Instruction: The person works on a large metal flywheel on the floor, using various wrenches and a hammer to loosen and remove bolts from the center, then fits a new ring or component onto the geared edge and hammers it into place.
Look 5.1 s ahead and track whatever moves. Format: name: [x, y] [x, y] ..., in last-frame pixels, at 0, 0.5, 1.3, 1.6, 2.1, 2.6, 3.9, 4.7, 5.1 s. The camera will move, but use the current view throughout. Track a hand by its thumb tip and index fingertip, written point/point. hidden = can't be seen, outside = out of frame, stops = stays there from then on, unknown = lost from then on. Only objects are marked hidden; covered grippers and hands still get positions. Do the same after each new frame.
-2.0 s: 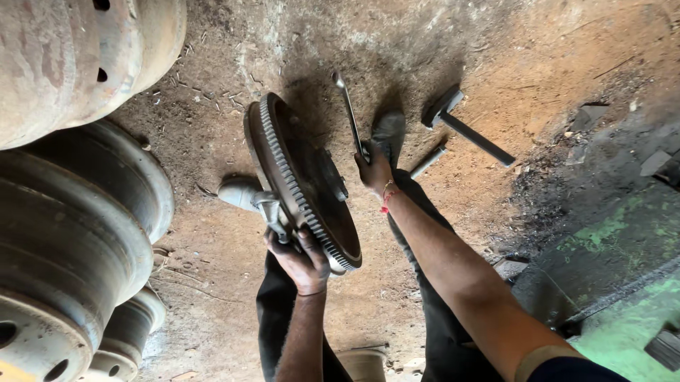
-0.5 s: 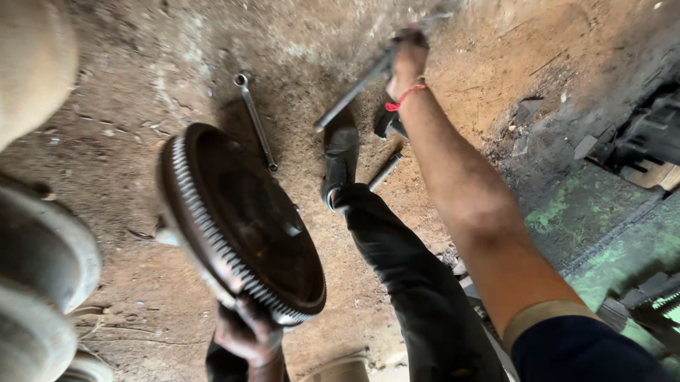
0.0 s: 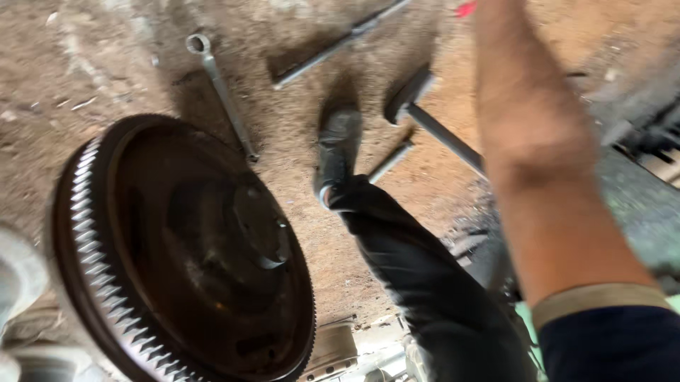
large toothed metal flywheel: [186, 255] [241, 251] [165, 356] [184, 318] [213, 314] [209, 325] [218, 333] [265, 279] [283, 250]
dark threaded bolt: hidden hidden [253, 327] outside outside [254, 380] [301, 212] hidden hidden
left hand: [260, 341]/[213, 331] [251, 380]/[207, 374] outside outside/[209, 369] outside/[221, 376] outside/[224, 378] outside [196, 347]/[198, 320] [290, 234]/[287, 223]

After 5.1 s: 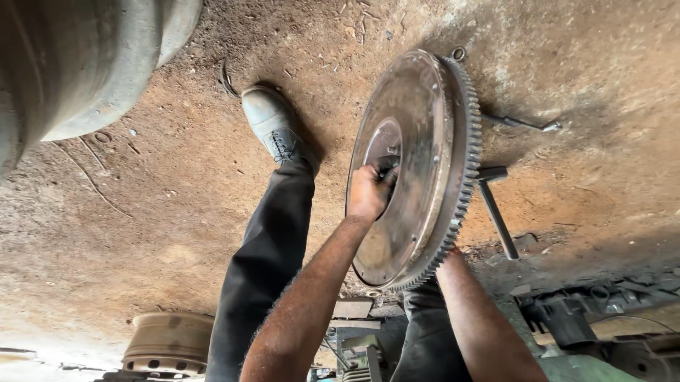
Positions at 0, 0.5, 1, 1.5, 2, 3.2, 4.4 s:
large toothed metal flywheel: [414, 172] [423, 183] [398, 186] [388, 179] [370, 163] [398, 154] [391, 164]
left hand: [397, 172]/[395, 164] [392, 186]/[408, 167] [379, 181]/[389, 165] [378, 172]/[378, 171] [338, 157]/[348, 164] [359, 157]/[364, 156] [378, 157]/[386, 149]
right hand: [426, 195]/[404, 176] [430, 197]/[417, 183] [430, 187]/[431, 175] [429, 168]/[415, 176] [429, 156]/[414, 165] [430, 140]/[418, 151] [431, 146]/[416, 168]

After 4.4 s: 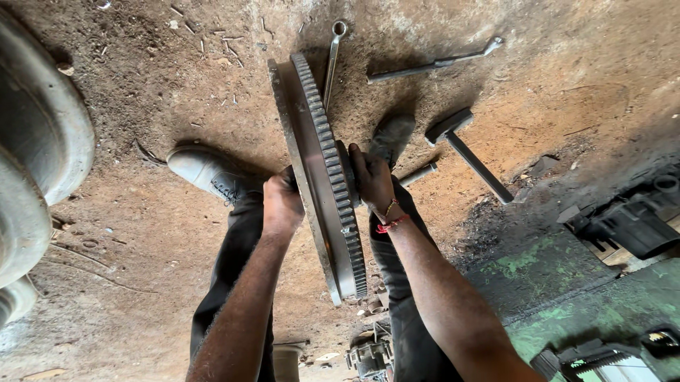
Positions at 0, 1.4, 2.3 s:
left hand: [302, 176]/[308, 164] [296, 185]/[292, 176] [305, 182]/[308, 176]

